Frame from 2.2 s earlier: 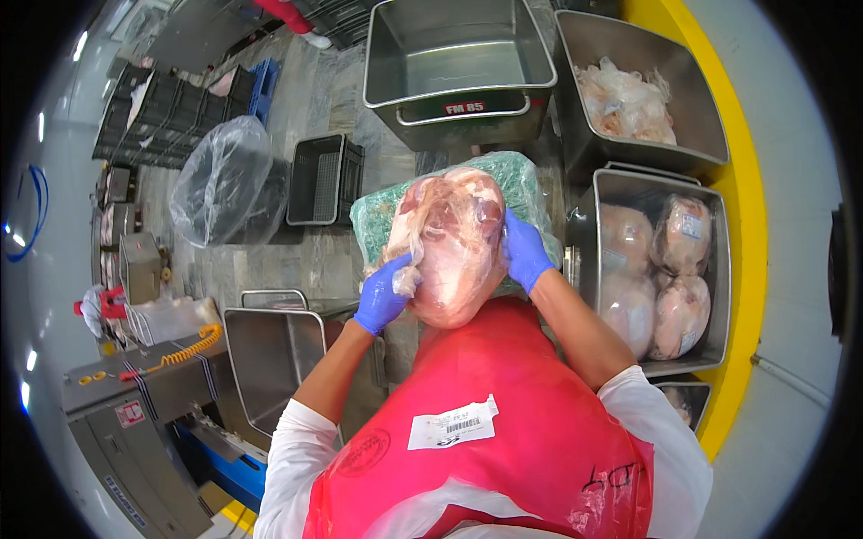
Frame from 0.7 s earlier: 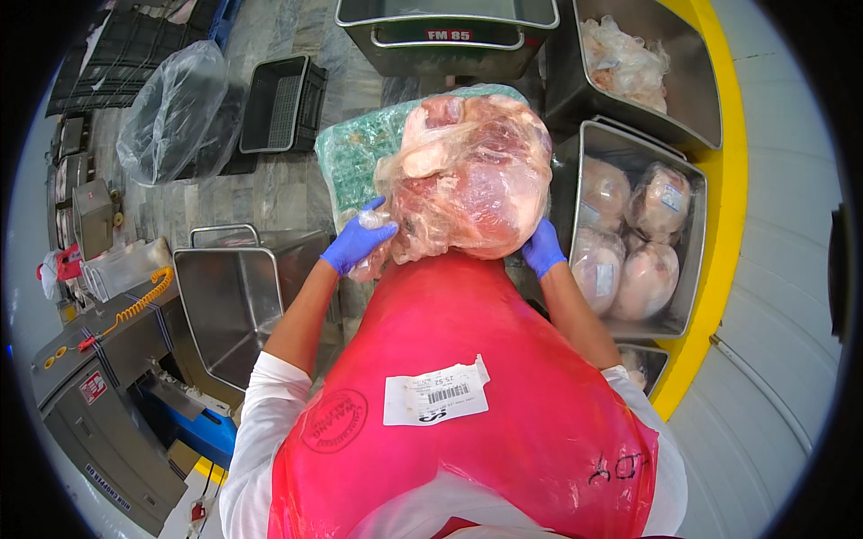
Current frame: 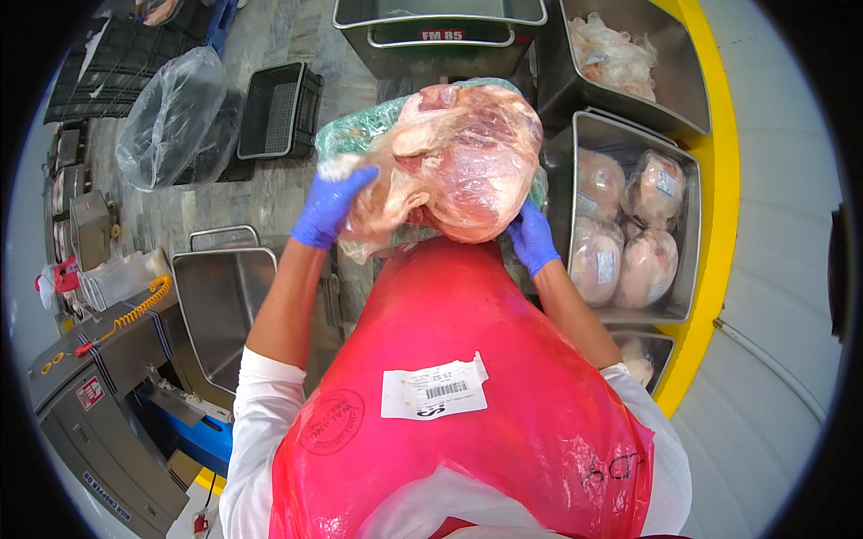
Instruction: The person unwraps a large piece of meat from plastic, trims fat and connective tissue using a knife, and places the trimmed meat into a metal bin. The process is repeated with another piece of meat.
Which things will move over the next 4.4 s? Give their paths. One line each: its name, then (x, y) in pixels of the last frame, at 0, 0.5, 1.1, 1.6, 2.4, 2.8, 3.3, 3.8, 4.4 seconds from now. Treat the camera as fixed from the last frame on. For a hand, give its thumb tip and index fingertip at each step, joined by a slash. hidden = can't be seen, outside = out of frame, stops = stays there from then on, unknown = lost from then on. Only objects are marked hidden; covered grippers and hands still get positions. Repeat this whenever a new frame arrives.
large piece of raw meat: (465, 162) (468, 160) (477, 170) (455, 152) (454, 159) (461, 165) (468, 186) (466, 168) (471, 163)
clear plastic meat wrap: (405, 186) (407, 170) (408, 182) (389, 176) (395, 165) (415, 134) (464, 101) (445, 141) (442, 150)
left hand: (377, 178)/(379, 177) (391, 148)/(392, 147) (376, 175)/(377, 168) (350, 176)/(356, 170) (342, 143)/(337, 154) (392, 41)/(384, 58) (507, 19)/(500, 30) (403, 145)/(387, 127) (414, 170)/(402, 144)
right hand: (517, 198)/(506, 192) (520, 202)/(513, 196) (523, 205)/(514, 197) (496, 172)/(494, 166) (538, 159)/(542, 167) (542, 160)/(546, 162) (415, 194)/(407, 170) (451, 195)/(467, 196) (434, 222)/(453, 222)

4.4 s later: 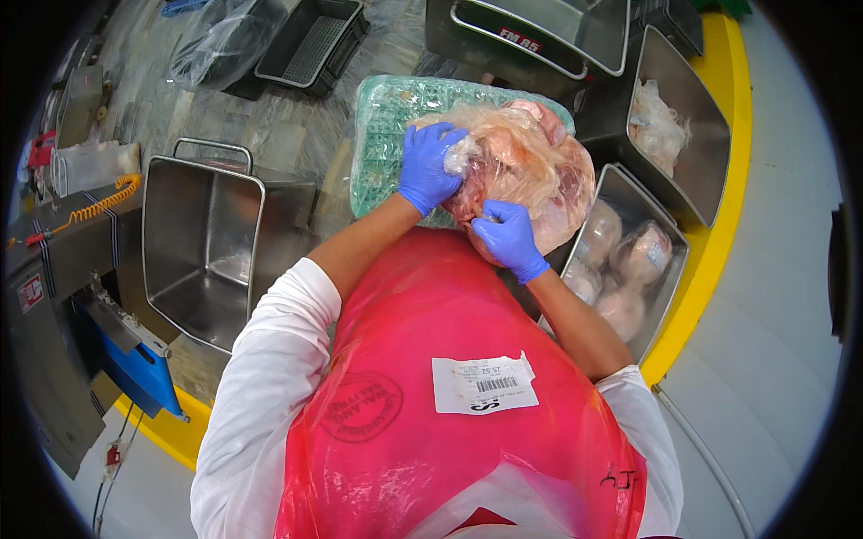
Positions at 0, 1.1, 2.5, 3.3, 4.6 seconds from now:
large piece of raw meat: (519, 179) (515, 195) (515, 195) (497, 204) (497, 186)
clear plastic meat wrap: (506, 159) (549, 156) (501, 65) (445, 128) (498, 168)
left hand: (463, 163)/(465, 133) (483, 71)/(490, 59) (441, 15)/(445, 10) (345, 56)/(359, 48) (468, 206)/(486, 192)
right hand: (475, 224)/(492, 231) (693, 164)/(698, 198) (638, 83)/(619, 83) (542, 223)/(551, 189) (524, 247)/(530, 241)

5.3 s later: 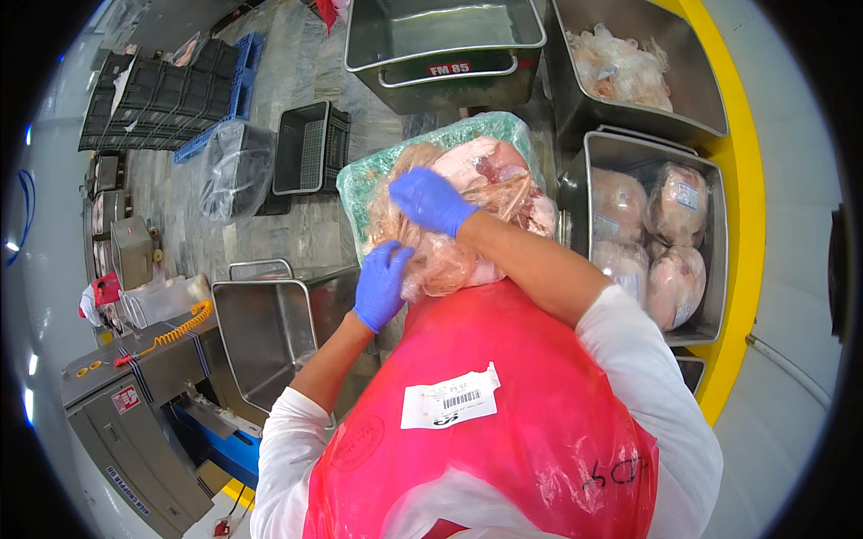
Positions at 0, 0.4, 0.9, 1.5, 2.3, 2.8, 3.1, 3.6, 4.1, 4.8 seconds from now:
large piece of raw meat: (469, 209) (467, 211) (473, 210) (495, 207) (456, 228) (460, 211) (470, 196) (462, 205) (432, 241) (475, 247)
clear plastic meat wrap: (425, 236) (425, 216) (427, 204) (423, 208) (437, 188) (426, 199) stops
black-handled knife: hidden hidden hidden hidden hidden (235, 444) (235, 444) (240, 428) (239, 440) (437, 300)
left hand: (413, 279)/(409, 249) (416, 268)/(428, 223) (458, 266)/(471, 207) (492, 230)/(478, 191) (421, 254)/(390, 218) (297, 395)/(296, 395) (261, 437)/(263, 437) (252, 423)/(254, 427) (245, 441)/(248, 437) (438, 281)/(445, 277)
right hand: (399, 200)/(401, 195) (449, 250)/(442, 239) (497, 218)/(495, 200) (468, 212)/(469, 201) (464, 233)/(458, 192) (447, 193)/(456, 155) (451, 194)/(464, 159) (476, 198)/(485, 162) (430, 252)/(428, 222) (460, 276)/(450, 267)

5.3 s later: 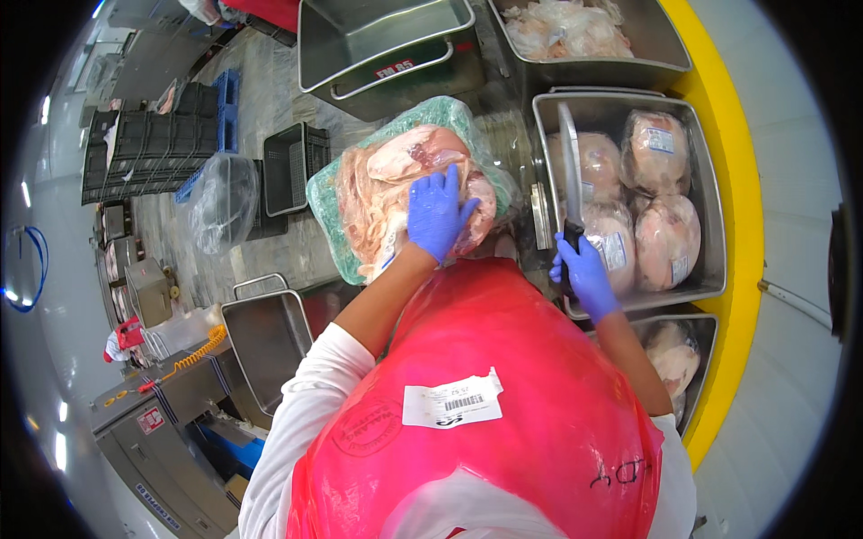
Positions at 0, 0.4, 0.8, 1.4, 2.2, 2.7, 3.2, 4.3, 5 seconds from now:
clear plastic meat wrap: (371, 205) (367, 192) (369, 183) (381, 178) (384, 176) (387, 165) (389, 175) (389, 158) (388, 158)
black-handled knife: (572, 195) (544, 217) (508, 232) (434, 200) (458, 213) (467, 192) (467, 121) (496, 227) (484, 223)
left hand: (471, 200)/(454, 170) (419, 200)/(414, 189) (411, 188)/(402, 182) (389, 157)/(388, 139) (386, 161)/(389, 148) (383, 161)/(386, 146) (382, 167)/(387, 149) (371, 146)/(375, 135) (365, 140)/(369, 145)
right hand: (560, 240)/(557, 248) (555, 271)/(565, 265) (549, 280)/(561, 260) (525, 223)/(548, 216) (506, 266)/(527, 252) (553, 254)/(551, 214) (567, 149)/(552, 135) (522, 268)/(530, 242) (507, 263)/(518, 239)

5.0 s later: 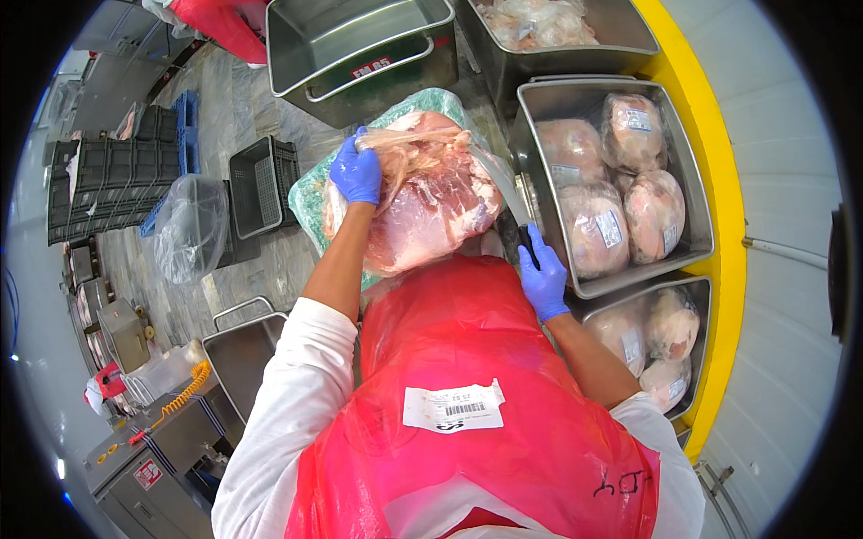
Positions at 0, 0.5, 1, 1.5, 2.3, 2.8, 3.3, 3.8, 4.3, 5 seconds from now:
clear plastic meat wrap: (378, 156) (374, 155) (365, 168) (347, 200) (355, 182) (354, 200) (353, 191) (355, 210) (351, 186) (339, 163)
black-handled knife: (512, 205) (543, 202) (510, 197) (467, 181) (473, 196) (482, 199) (423, 145) (414, 124) (461, 179) (469, 182)
left hand: (361, 134)/(363, 141) (349, 142)/(355, 137) (313, 146)/(333, 150) (306, 157)/(324, 170) (391, 217)/(392, 204) (302, 175)/(302, 174) (364, 186)/(346, 174) (354, 172)/(349, 165) (349, 174)/(343, 171) (312, 136)/(309, 141)
right hand: (523, 249)/(533, 223) (555, 254)/(563, 227) (560, 253)/(556, 219) (521, 207)/(511, 186) (521, 236)/(514, 208) (523, 232)/(517, 204) (481, 154)/(464, 136) (464, 118)/(447, 102) (492, 222)/(491, 194) (500, 222)/(499, 192)

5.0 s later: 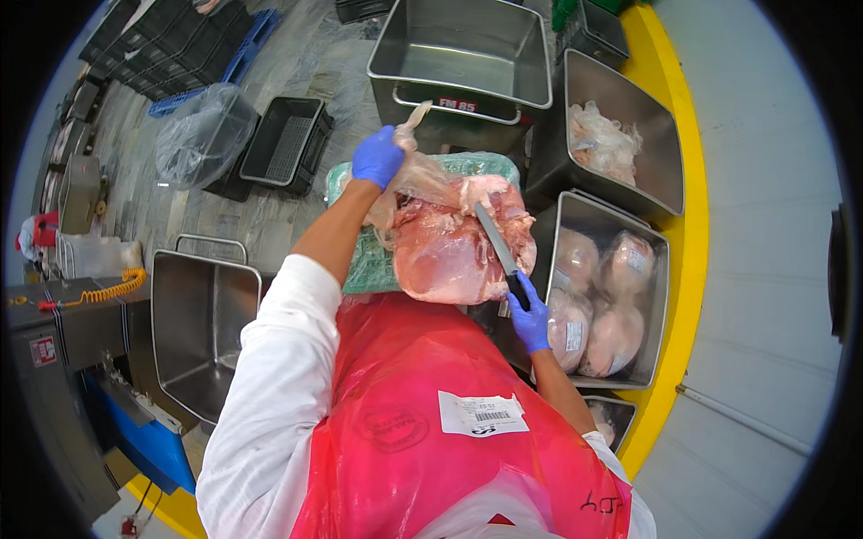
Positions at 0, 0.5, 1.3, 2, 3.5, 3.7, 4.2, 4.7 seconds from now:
large piece of raw meat: (461, 236) (461, 236) (461, 236) (461, 236) (477, 223) (478, 220) (478, 224) (484, 223)
clear plastic meat wrap: (409, 175) (399, 208) (398, 221) (395, 225) (395, 250) (398, 251) (399, 248) (411, 248)
black-handled knife: (502, 253) (555, 260) (481, 148) (516, 188) (444, 250) (456, 257) (464, 258) (465, 263)
left hand: (404, 138)/(394, 139) (411, 197)/(398, 205) (418, 211)/(410, 208) (416, 211)/(409, 208) (429, 256)/(425, 247) (431, 265)/(430, 252) (435, 259)/(437, 250) (450, 248)/(452, 243)
right hand: (509, 296)/(521, 273) (578, 315)/(584, 287) (520, 126)/(509, 121) (560, 207)/(555, 184) (458, 287)/(462, 261) (465, 304)/(469, 276) (479, 304)/(481, 278) (483, 321)/(481, 293)

